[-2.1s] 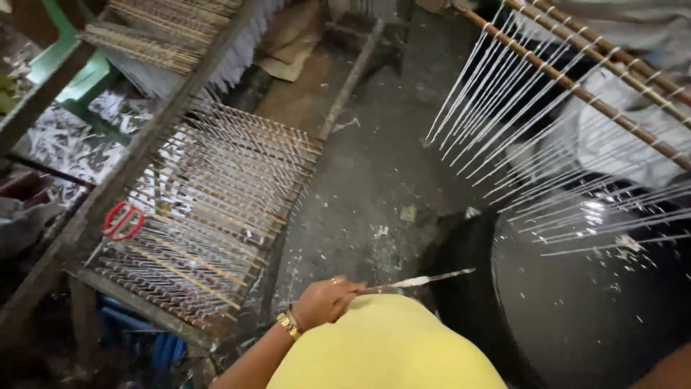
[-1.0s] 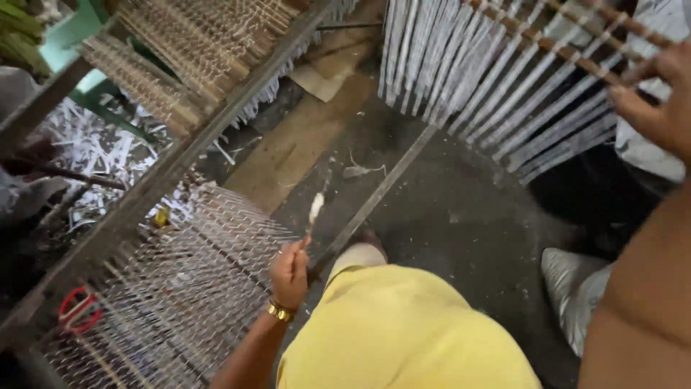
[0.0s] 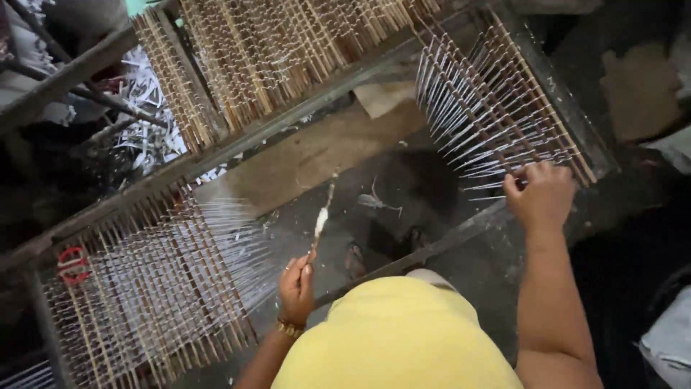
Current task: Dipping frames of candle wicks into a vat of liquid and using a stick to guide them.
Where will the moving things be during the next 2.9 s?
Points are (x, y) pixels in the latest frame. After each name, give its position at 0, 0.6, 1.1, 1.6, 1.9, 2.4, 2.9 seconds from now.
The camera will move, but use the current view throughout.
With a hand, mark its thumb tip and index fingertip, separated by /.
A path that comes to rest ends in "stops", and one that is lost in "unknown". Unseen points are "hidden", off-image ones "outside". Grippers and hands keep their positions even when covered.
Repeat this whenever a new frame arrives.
thin stick with white wax lump: (322, 220) (358, 207) (364, 208) (365, 210) (370, 210) (340, 271) outside
bunch of wooden rods with hanging wicks: (480, 103) (491, 108) (495, 112) (495, 110) (501, 109) (500, 130) (500, 130)
left hand: (306, 267)/(315, 254) (343, 255)/(348, 244) (351, 255)/(356, 249) (356, 256)/(361, 248) (361, 258)/(366, 252) (315, 325)/(322, 314) outside
right hand: (508, 177)/(521, 176) (513, 179)/(521, 180) (515, 174)/(524, 174) (514, 174)/(521, 173) (517, 174)/(521, 171) (455, 184)/(463, 184) (260, 297)/(264, 289)

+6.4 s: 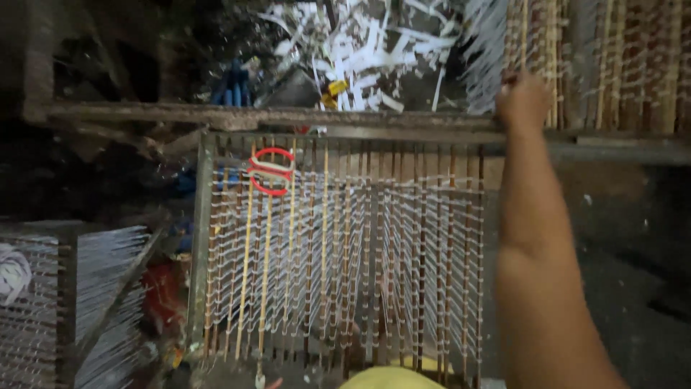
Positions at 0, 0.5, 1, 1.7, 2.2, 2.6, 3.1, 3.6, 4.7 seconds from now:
thin stick with white wax lump: hidden hidden (249, 352) outside outside outside outside outside outside
bunch of wooden rods with hanging wicks: (520, 43) (519, 36) outside (653, 322) outside outside outside outside outside
right hand: (508, 89)/(506, 81) (495, 82)/(504, 81) (557, 63)/(572, 61) outside outside outside outside outside outside

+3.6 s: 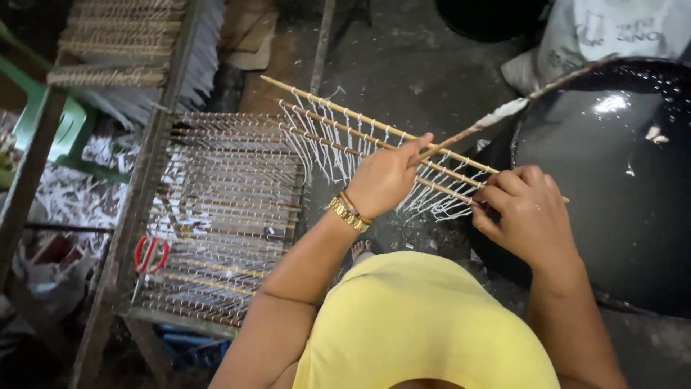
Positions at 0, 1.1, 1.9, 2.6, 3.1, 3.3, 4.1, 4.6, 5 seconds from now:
thin stick with white wax lump: (504, 111) (594, 180) (566, 168) (530, 161) (543, 167) (516, 148) (498, 109) (569, 137) (533, 108)
bunch of wooden rods with hanging wicks: (389, 143) (422, 144) (425, 138) (415, 126) (416, 121) (422, 122) (439, 123) (449, 127) (455, 134)
left hand: (413, 160)/(429, 135) (465, 193)/(494, 162) (443, 187)/(474, 160) (423, 185)/(452, 164) (432, 194)/(462, 166) (440, 182)/(460, 162) (412, 160)/(435, 132) (452, 170)/(481, 140) (433, 149)/(456, 121)
right hand: (479, 205)/(483, 200) (500, 223)/(504, 219) (503, 225)/(510, 221) (503, 207)/(509, 201) (505, 207)/(511, 201) (506, 208)/(513, 202) (529, 214)/(535, 207) (536, 223)/(543, 219) (542, 229)/(552, 225)

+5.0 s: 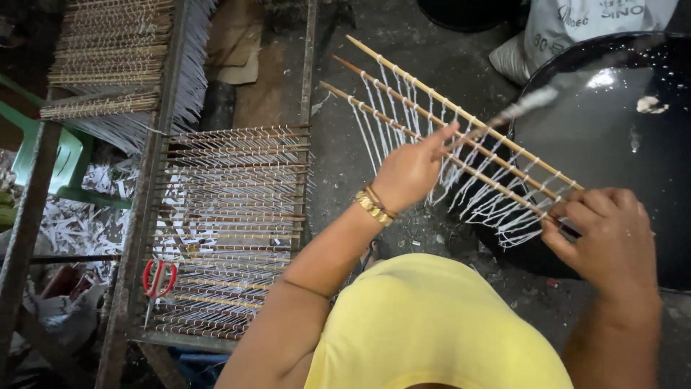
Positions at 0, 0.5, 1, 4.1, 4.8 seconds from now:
thin stick with white wax lump: (529, 104) (514, 45) (557, 60) (409, 178) (408, 210)
bunch of wooden rods with hanging wicks: (453, 135) (498, 155) (516, 163) outside (577, 182)
left hand: (432, 153)/(453, 123) (416, 114)/(439, 93) (441, 121)/(466, 97) (398, 223)/(390, 212) (392, 248)/(389, 246)
right hand: (551, 222)/(561, 218) (605, 235)/(611, 235) (625, 251)/(632, 251) outside (608, 271)/(619, 270)

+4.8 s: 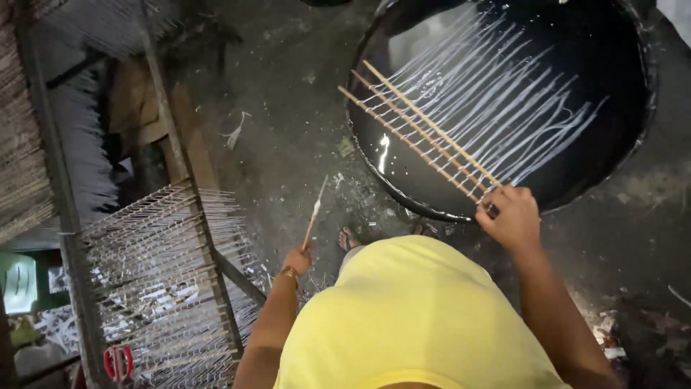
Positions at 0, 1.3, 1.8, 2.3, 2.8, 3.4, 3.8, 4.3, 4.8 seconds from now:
thin stick with white wax lump: (316, 209) (322, 240) (323, 246) (313, 243) (309, 169) (479, 86) (513, 20) (463, 98) (513, 17)
bunch of wooden rods with hanging wicks: (426, 135) (469, 77) (463, 80) (465, 82) (470, 79) outside outside outside outside
left hand: (311, 250)/(311, 247) (313, 271)/(317, 268) (312, 277)/(317, 273) (304, 275)/(309, 273) (300, 217)/(305, 210) (399, 138)/(414, 121) (416, 92)/(431, 73) (403, 126)/(406, 130) (404, 96)/(419, 75)
right hand: (478, 208)/(486, 204) (534, 154)/(539, 146) (525, 156)/(529, 150) (524, 155)/(528, 151) (538, 147)/(543, 142) outside outside outside outside

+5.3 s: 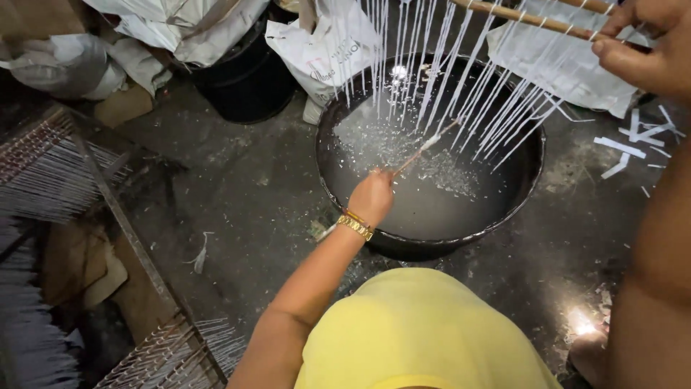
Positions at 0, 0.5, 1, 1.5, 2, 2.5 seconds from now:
thin stick with white wax lump: (430, 143) (413, 139) (424, 140) (447, 176) (501, 137) (471, 169)
bunch of wooden rods with hanging wicks: (534, 15) (532, 21) (539, 25) stops
left hand: (385, 182)/(392, 181) (370, 204)/(376, 180) (387, 196)/(393, 176) (391, 217)/(400, 207) (431, 181)/(438, 171) (419, 200)/(424, 198)
right hand: (594, 43)/(607, 33) (594, 50)/(607, 41) (595, 47)/(606, 41) (600, 50)/(610, 45) (595, 55)/(605, 49) (594, 40)/(602, 38)

